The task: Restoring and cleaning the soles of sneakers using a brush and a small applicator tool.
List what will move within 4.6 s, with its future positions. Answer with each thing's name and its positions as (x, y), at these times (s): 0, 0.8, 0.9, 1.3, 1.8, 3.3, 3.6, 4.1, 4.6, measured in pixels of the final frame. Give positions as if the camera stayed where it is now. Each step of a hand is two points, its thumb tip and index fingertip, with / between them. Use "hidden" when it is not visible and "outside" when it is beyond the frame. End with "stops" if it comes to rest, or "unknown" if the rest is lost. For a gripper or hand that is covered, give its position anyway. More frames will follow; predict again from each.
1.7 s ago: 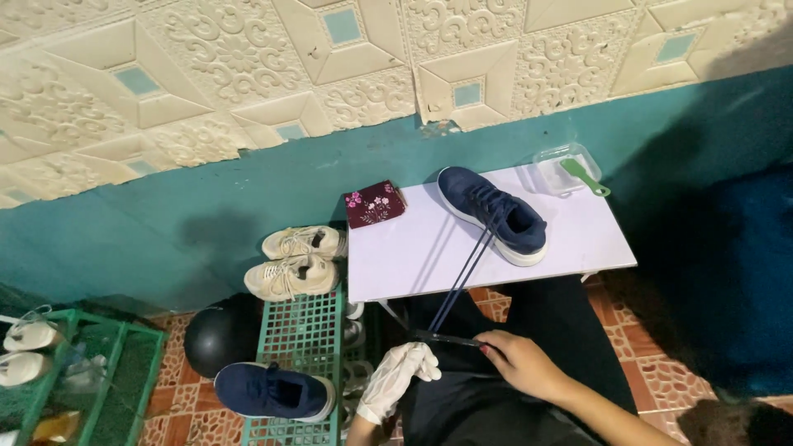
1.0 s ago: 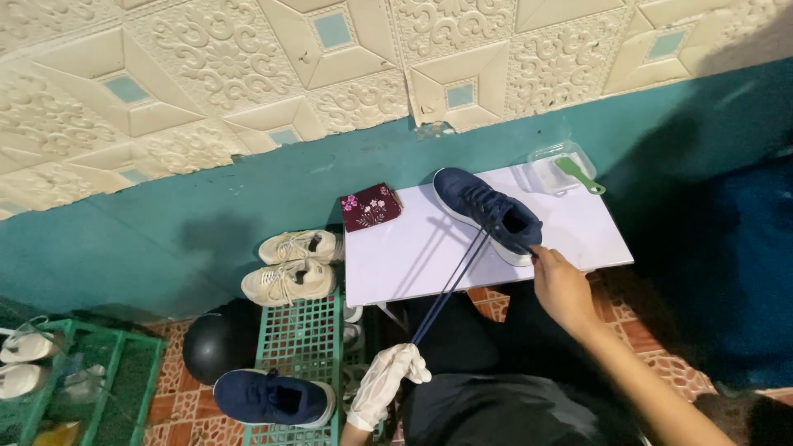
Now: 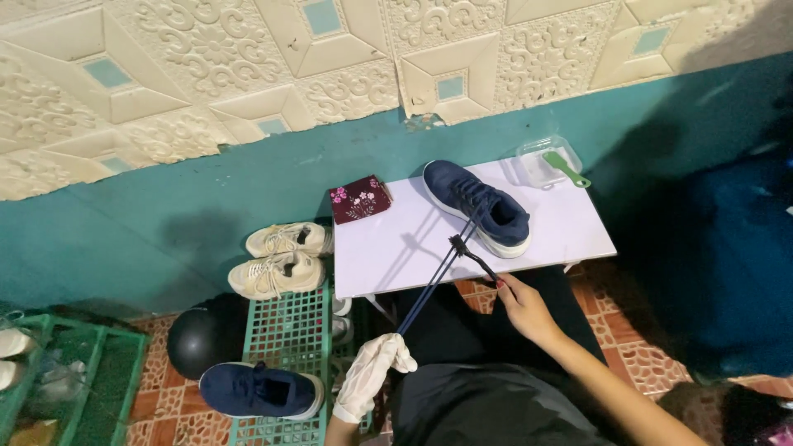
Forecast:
thin black applicator brush: (477, 259) (470, 276) (455, 293) (456, 293) (508, 233) (456, 286) (499, 242) (537, 245) (557, 248)
left hand: (395, 335)/(409, 361) (397, 335)/(406, 361) (397, 335)/(405, 361) (395, 336)/(410, 370) (387, 335)/(397, 362) (379, 334)/(392, 364) (374, 331)/(387, 359) (304, 274)/(291, 240) (335, 190)/(346, 188)
right hand: (499, 283)/(487, 275) (500, 297)/(489, 280) (488, 307)/(475, 296) (489, 306)/(479, 294) (520, 245)/(518, 239) (477, 300)/(483, 313) (511, 254)/(510, 264) (544, 275)/(545, 278) (565, 280)/(563, 282)

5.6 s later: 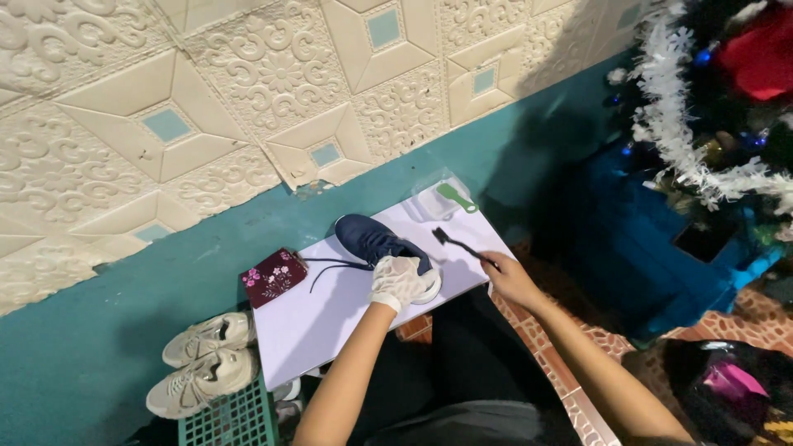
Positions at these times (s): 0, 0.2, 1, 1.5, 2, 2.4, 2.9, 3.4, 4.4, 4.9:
navy sneaker with white sole: (385, 254) (386, 253) (382, 253) (380, 251) (381, 254) (380, 254) (382, 253) (371, 265) (372, 299) (369, 305)
thin black applicator brush: (465, 247) (450, 210) (436, 209) stops
green scrub brush: (456, 197) (456, 197) (450, 176) (451, 188) (447, 188) (449, 178) (450, 184) (477, 155) (414, 267) (421, 262)
left hand: (436, 275)/(419, 269) (439, 274)/(422, 274) (424, 271)/(411, 285) (420, 273)/(408, 287) (420, 274)/(406, 289) (419, 276)/(406, 289) (422, 276)/(411, 286) (360, 306)/(342, 282) (345, 331)/(361, 308) (336, 347)/(348, 320)
right hand: (479, 263)/(475, 253) (461, 223)/(457, 212) (468, 190)/(454, 178) (464, 194)/(457, 192) (463, 198)/(454, 191) (464, 192)/(456, 182) (466, 197)/(455, 185) (485, 185)/(485, 153) (436, 286)/(422, 270) (443, 277)/(428, 260)

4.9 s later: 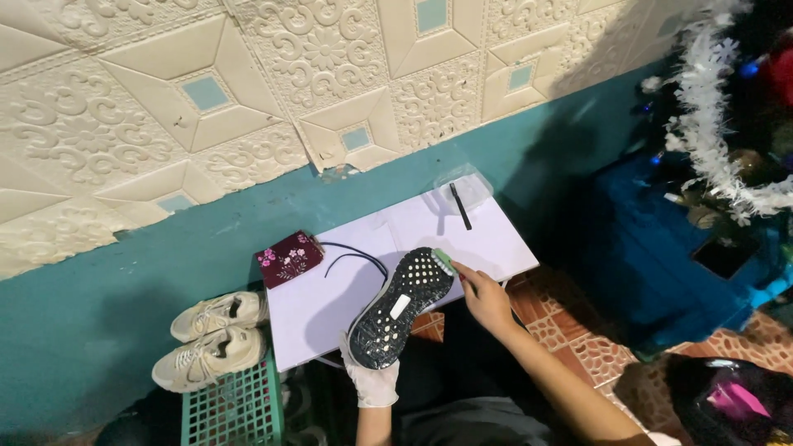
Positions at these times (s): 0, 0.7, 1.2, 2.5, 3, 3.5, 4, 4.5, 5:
navy sneaker with white sole: (399, 306) (385, 321) (385, 310) (390, 307) stops
green scrub brush: (450, 265) (476, 195) (437, 270) (479, 206) stops
left hand: (362, 347)/(374, 319) (358, 342)/(340, 335) (405, 330)/(386, 354) (392, 311)/(376, 296) (385, 311)/(380, 309) (387, 306)/(379, 302) (368, 312)/(360, 286) (381, 311)/(376, 306) (382, 303)/(380, 302)
right hand: (467, 281)/(452, 263) (491, 208)/(485, 194) (459, 276)/(444, 271) (399, 303)/(397, 297) (400, 302)/(400, 294) (393, 290)/(389, 297) (383, 273)/(377, 283) (440, 354)/(425, 378) (400, 292)/(399, 292)

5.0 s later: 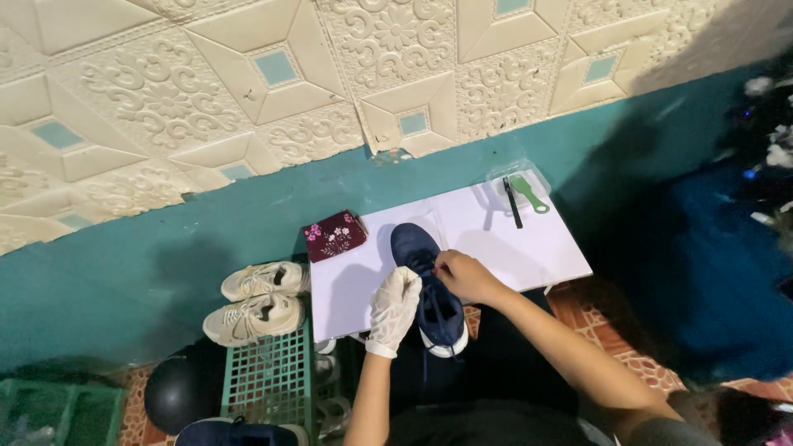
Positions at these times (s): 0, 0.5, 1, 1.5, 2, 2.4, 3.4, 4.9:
maroon floral cloth: (335, 235) (335, 235) (335, 235) (335, 235) (335, 235) (335, 235) (335, 236) (339, 252)
left hand: (417, 278)/(415, 278) (408, 272)/(409, 255) (405, 273)/(411, 283) (417, 291)/(404, 292) (382, 277)/(383, 272) (437, 299)/(402, 269) (357, 257)/(346, 225) (371, 253)/(349, 225)
right hand: (436, 271)/(435, 272) (431, 262)/(433, 267) (440, 258)/(433, 239) (437, 301)/(454, 300) (478, 268)/(479, 274) (447, 301)/(428, 261) (482, 303)/(474, 275) (534, 205)/(536, 189)

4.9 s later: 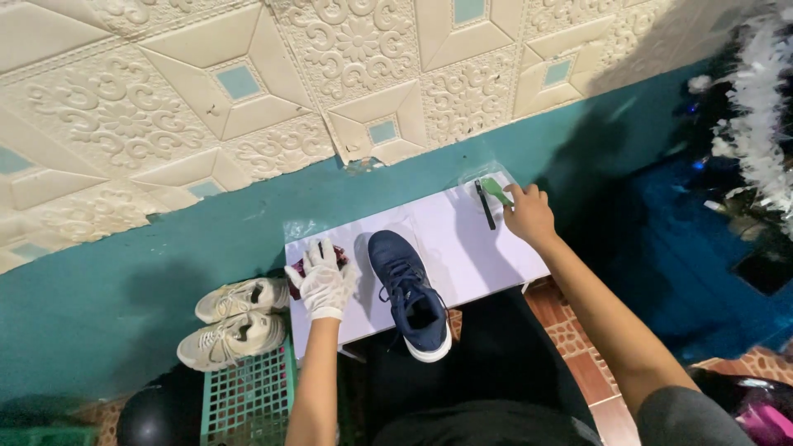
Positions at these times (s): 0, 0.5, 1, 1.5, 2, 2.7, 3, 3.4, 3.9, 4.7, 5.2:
navy sneaker with white sole: (409, 294) (411, 296) (404, 254) (422, 256) (424, 261) (422, 247) (426, 248) (433, 258) stops
green scrub brush: (498, 192) (505, 181) (499, 183) (502, 178) (508, 181) (503, 187) (453, 247) (454, 239) (450, 232) (451, 234) (445, 249)
left hand: (350, 265)/(325, 239) (396, 240)/(368, 241) (387, 201)/(371, 185) (408, 226)/(406, 191) (416, 242)/(429, 202) (428, 197)/(430, 193) (440, 193)/(443, 178) (455, 205)/(458, 187) (462, 212)/(465, 192) (464, 216)/(467, 198) (466, 215)/(469, 198)
right hand: (507, 208)/(508, 192) (515, 196)/(515, 185) (514, 197)/(505, 186) (521, 200)/(510, 184) (517, 193)/(516, 194) (517, 194)/(516, 194) (466, 249)/(464, 249) (462, 239)/(474, 247) (459, 232)/(474, 237) (459, 232)/(474, 239) (453, 246)/(477, 258)

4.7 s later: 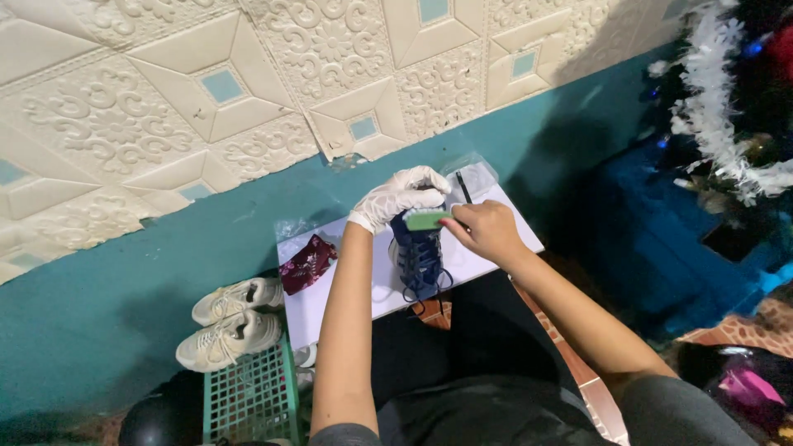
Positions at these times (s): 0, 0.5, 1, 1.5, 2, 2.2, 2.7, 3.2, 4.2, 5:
navy sneaker with white sole: (419, 248) (418, 247) (415, 247) (409, 248) (407, 254) (407, 256) (399, 265) (387, 265) (392, 233) (407, 235)
green scrub brush: (434, 219) (431, 235) (446, 235) (445, 254) (442, 224) (443, 222) (434, 242) (441, 227) (402, 261) (425, 227)
left hand: (446, 201)/(448, 184) (447, 200)/(450, 183) (440, 199)/(442, 182) (426, 205)/(430, 188) (415, 240)/(414, 163) (417, 251)/(397, 158) (394, 271)/(379, 191) (361, 234)/(368, 232) (367, 176)/(393, 188) (384, 170)/(418, 187)
right hand: (443, 219)/(459, 225) (438, 233)/(463, 244) (453, 231)/(470, 249) (445, 253)/(459, 280) (453, 219)/(454, 249) (456, 222)/(450, 251) (447, 241)/(442, 254) (452, 234)/(447, 249) (410, 273)/(423, 269) (429, 244)/(439, 247)

